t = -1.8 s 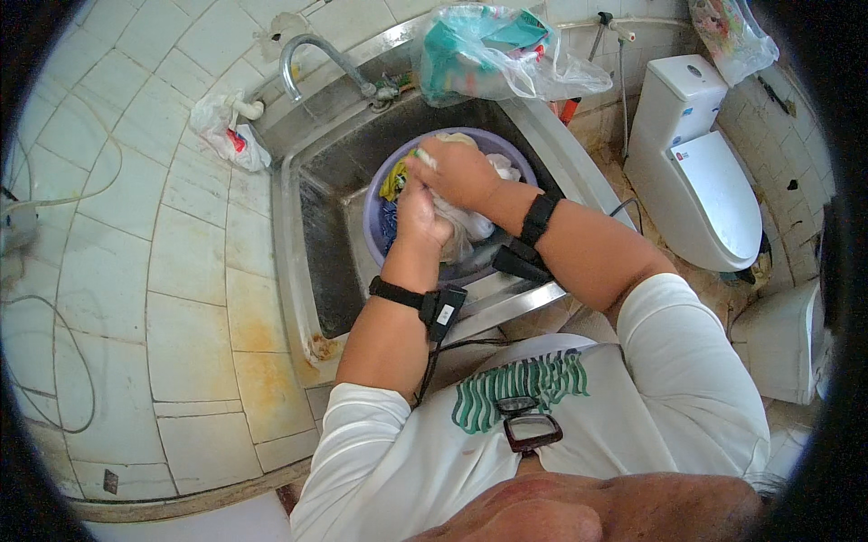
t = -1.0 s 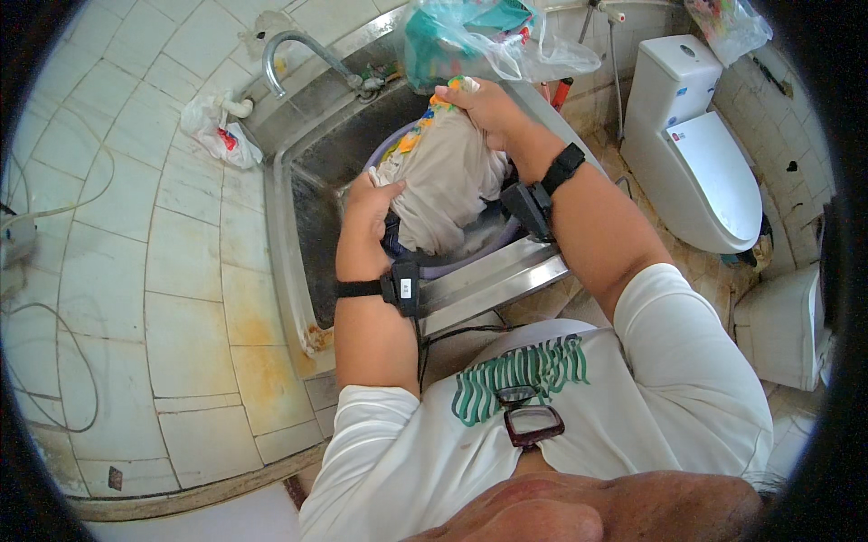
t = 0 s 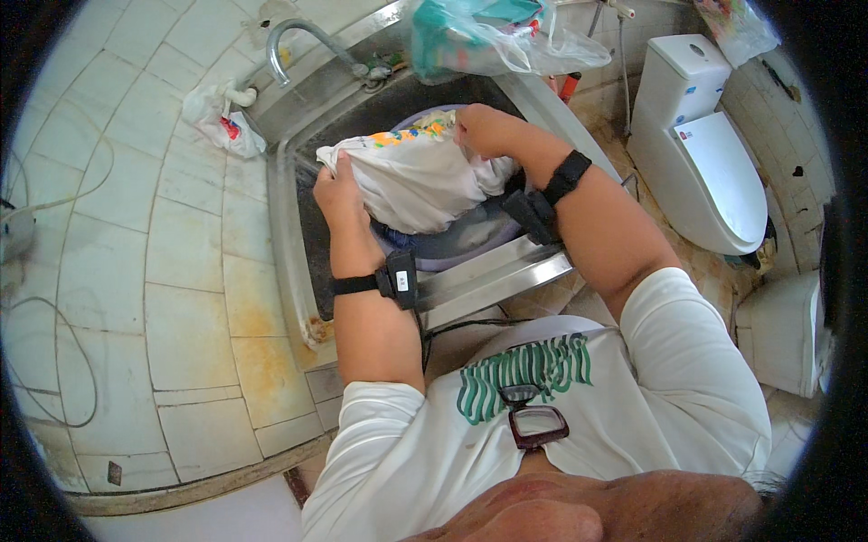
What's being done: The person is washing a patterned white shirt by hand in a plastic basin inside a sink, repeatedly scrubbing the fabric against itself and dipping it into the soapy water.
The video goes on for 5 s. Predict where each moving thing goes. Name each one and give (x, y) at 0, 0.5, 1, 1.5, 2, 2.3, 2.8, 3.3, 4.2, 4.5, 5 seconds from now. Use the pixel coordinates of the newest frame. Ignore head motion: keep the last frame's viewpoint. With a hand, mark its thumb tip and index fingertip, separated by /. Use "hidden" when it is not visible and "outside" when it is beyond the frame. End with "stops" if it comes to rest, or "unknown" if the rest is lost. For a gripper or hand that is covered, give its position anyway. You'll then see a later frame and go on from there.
white shirt with colorful print: (418, 173) (412, 141) (415, 147) (416, 173) (419, 165) (414, 149) (428, 166) (462, 186) (444, 192) (444, 198) (449, 181)
left hand: (343, 150)/(348, 153) (298, 161)/(315, 161) (296, 169)/(311, 163) (314, 161)/(326, 152) (297, 170)/(311, 164) (285, 176)/(298, 164) (343, 150)/(343, 157) (441, 194)/(430, 192) (415, 194)/(403, 202) (403, 181)/(404, 184) (403, 161)/(395, 157)
right hand: (459, 143)/(467, 140) (466, 55)/(475, 58) (469, 56)/(477, 57) (464, 144)/(458, 127) (463, 118)/(451, 105) (455, 74)/(453, 64) (456, 97)/(451, 94) (493, 196)/(490, 180) (466, 225)/(467, 205) (454, 192)/(457, 189) (436, 141)/(449, 140)

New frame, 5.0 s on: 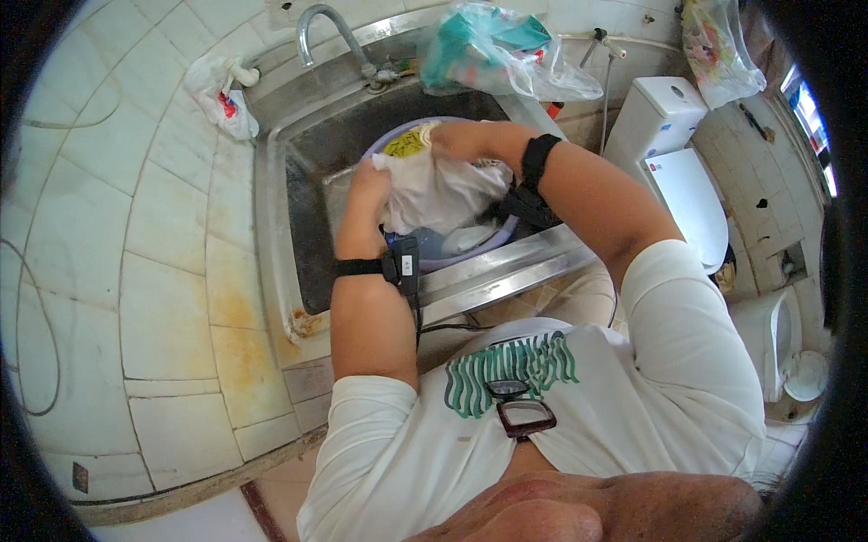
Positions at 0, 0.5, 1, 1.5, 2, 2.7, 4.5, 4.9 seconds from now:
left hand: (394, 166)/(385, 162) (394, 154)/(387, 158) (373, 139)/(378, 139) (407, 139)/(438, 136) (398, 143)/(427, 137) (426, 144)/(429, 136) (340, 146)/(341, 140) (329, 149)/(337, 153)
right hand: (431, 149)/(441, 150) (435, 135)/(444, 131) (422, 151)/(415, 145) (419, 132)/(430, 137) (410, 143)/(421, 142) (439, 114)/(453, 125) (452, 155)/(454, 146) (450, 161)/(448, 154)

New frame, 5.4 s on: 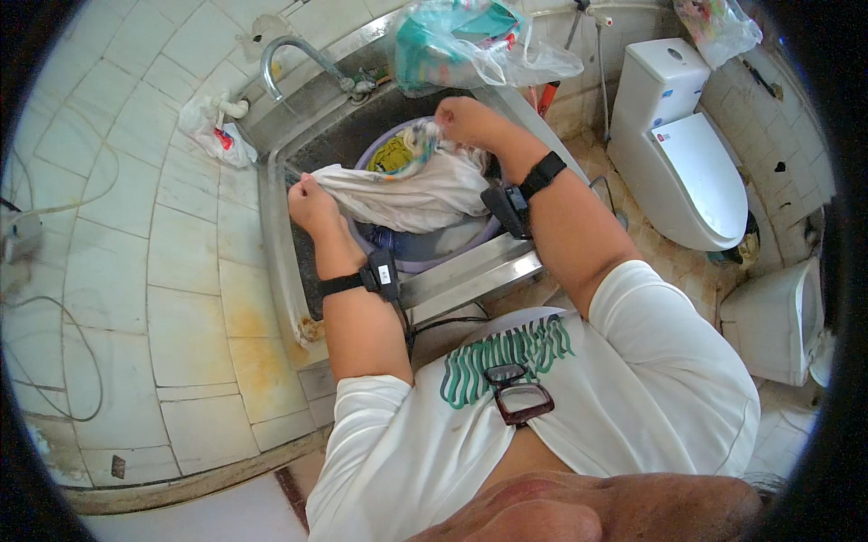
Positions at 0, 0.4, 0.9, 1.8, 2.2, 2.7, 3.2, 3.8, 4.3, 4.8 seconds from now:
white shirt with colorful print: (418, 187) (405, 185) (388, 162) (377, 157) (378, 123) (397, 173) (413, 184) (430, 198) (431, 198) (416, 180)
left hand: (303, 175)/(313, 180) (289, 173)/(298, 178) (251, 158)/(262, 160) (281, 162)/(272, 158) (262, 141)/(247, 142) (304, 170)/(293, 154) (355, 201)/(356, 186) (410, 217)/(408, 214) (416, 234)/(409, 219) (367, 159)/(372, 153)
right hand: (440, 138)/(439, 125) (468, 174)/(467, 162) (443, 95)/(453, 88) (438, 80)/(434, 70) (410, 2)/(415, 14) (445, 127)/(449, 120) (447, 150)/(437, 139) (467, 220)/(451, 213) (475, 219)/(456, 211) (410, 156)/(405, 163)

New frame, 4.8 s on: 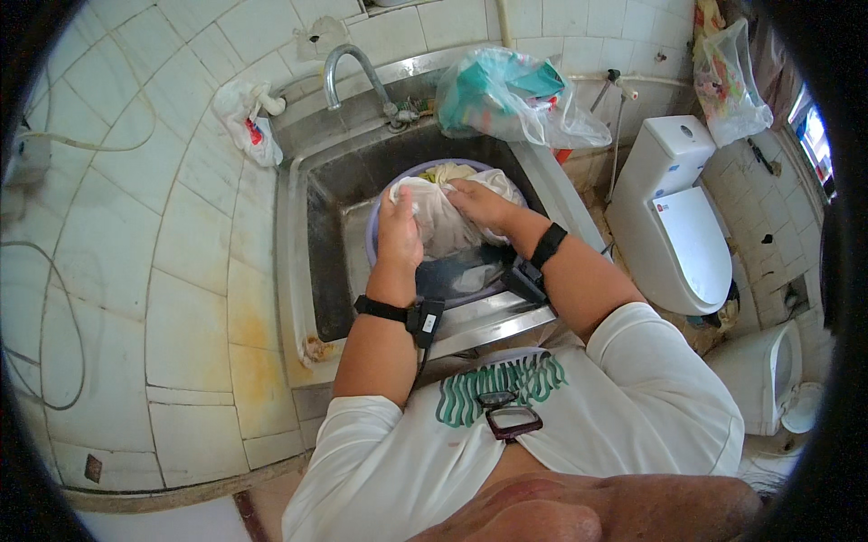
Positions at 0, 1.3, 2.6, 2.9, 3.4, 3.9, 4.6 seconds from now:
white shirt with colorful print: (445, 217) (460, 228) (460, 228) (467, 227) (460, 232) stops
left hand: (403, 187)/(408, 182) (429, 196)/(459, 192) (433, 191)/(463, 188) (428, 198)/(452, 195) stops
right hand: (444, 193)/(435, 198) (436, 191)/(448, 197) (434, 185)/(445, 188) (417, 219)/(429, 214) (434, 190)/(447, 197) stops

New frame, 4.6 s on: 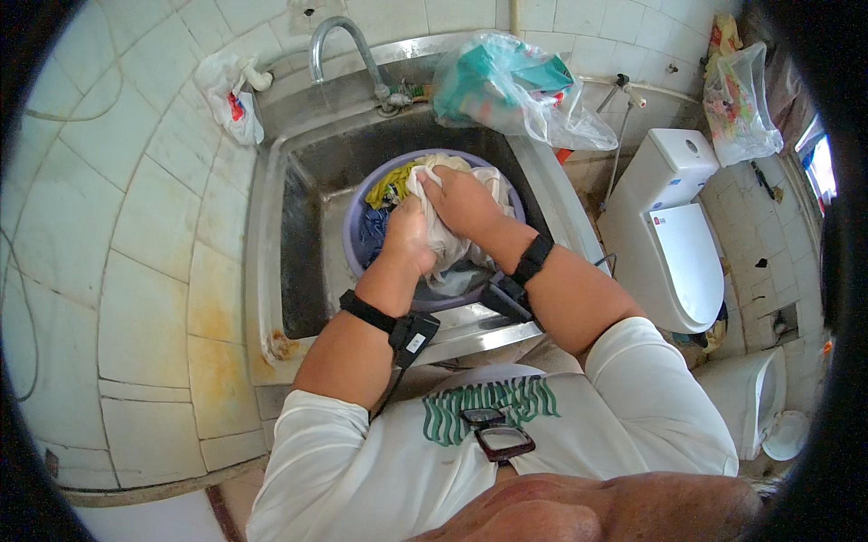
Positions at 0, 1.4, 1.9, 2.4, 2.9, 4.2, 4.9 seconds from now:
left hand: (421, 188)/(445, 184) (367, 171)/(386, 177) (416, 178)/(433, 187) (405, 176)/(435, 173) (405, 179)/(439, 177) (422, 182)/(451, 179) (408, 176)/(436, 173)
right hand: (422, 179)/(435, 184) (411, 205)/(414, 197) (435, 163)/(440, 164) (413, 184)/(430, 181) (407, 194)/(422, 194) (429, 169)/(440, 177) (430, 169)/(435, 186)

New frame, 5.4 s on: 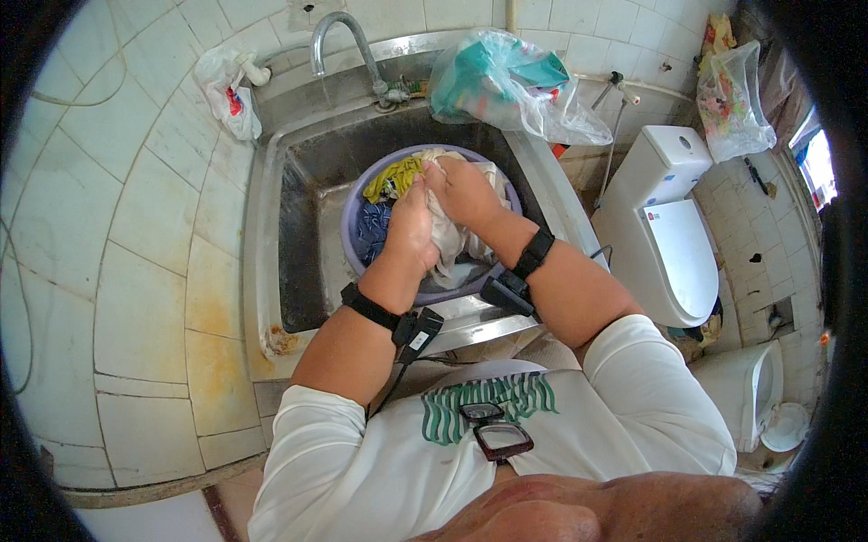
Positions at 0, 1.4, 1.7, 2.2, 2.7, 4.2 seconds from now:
white shirt with colorful print: (449, 225) (403, 205) (410, 196) (440, 242) (442, 238) (442, 219)
left hand: (416, 175)/(443, 173) (305, 163)/(302, 154) (323, 160)/(326, 150) (415, 243)/(419, 242) (422, 274)/(422, 275) (387, 173)/(421, 172)
right hand: (426, 166)/(438, 178) (451, 180)/(449, 165) (471, 150)/(458, 132) (466, 258)/(448, 246) (464, 262)/(464, 248) (406, 198)/(421, 184)

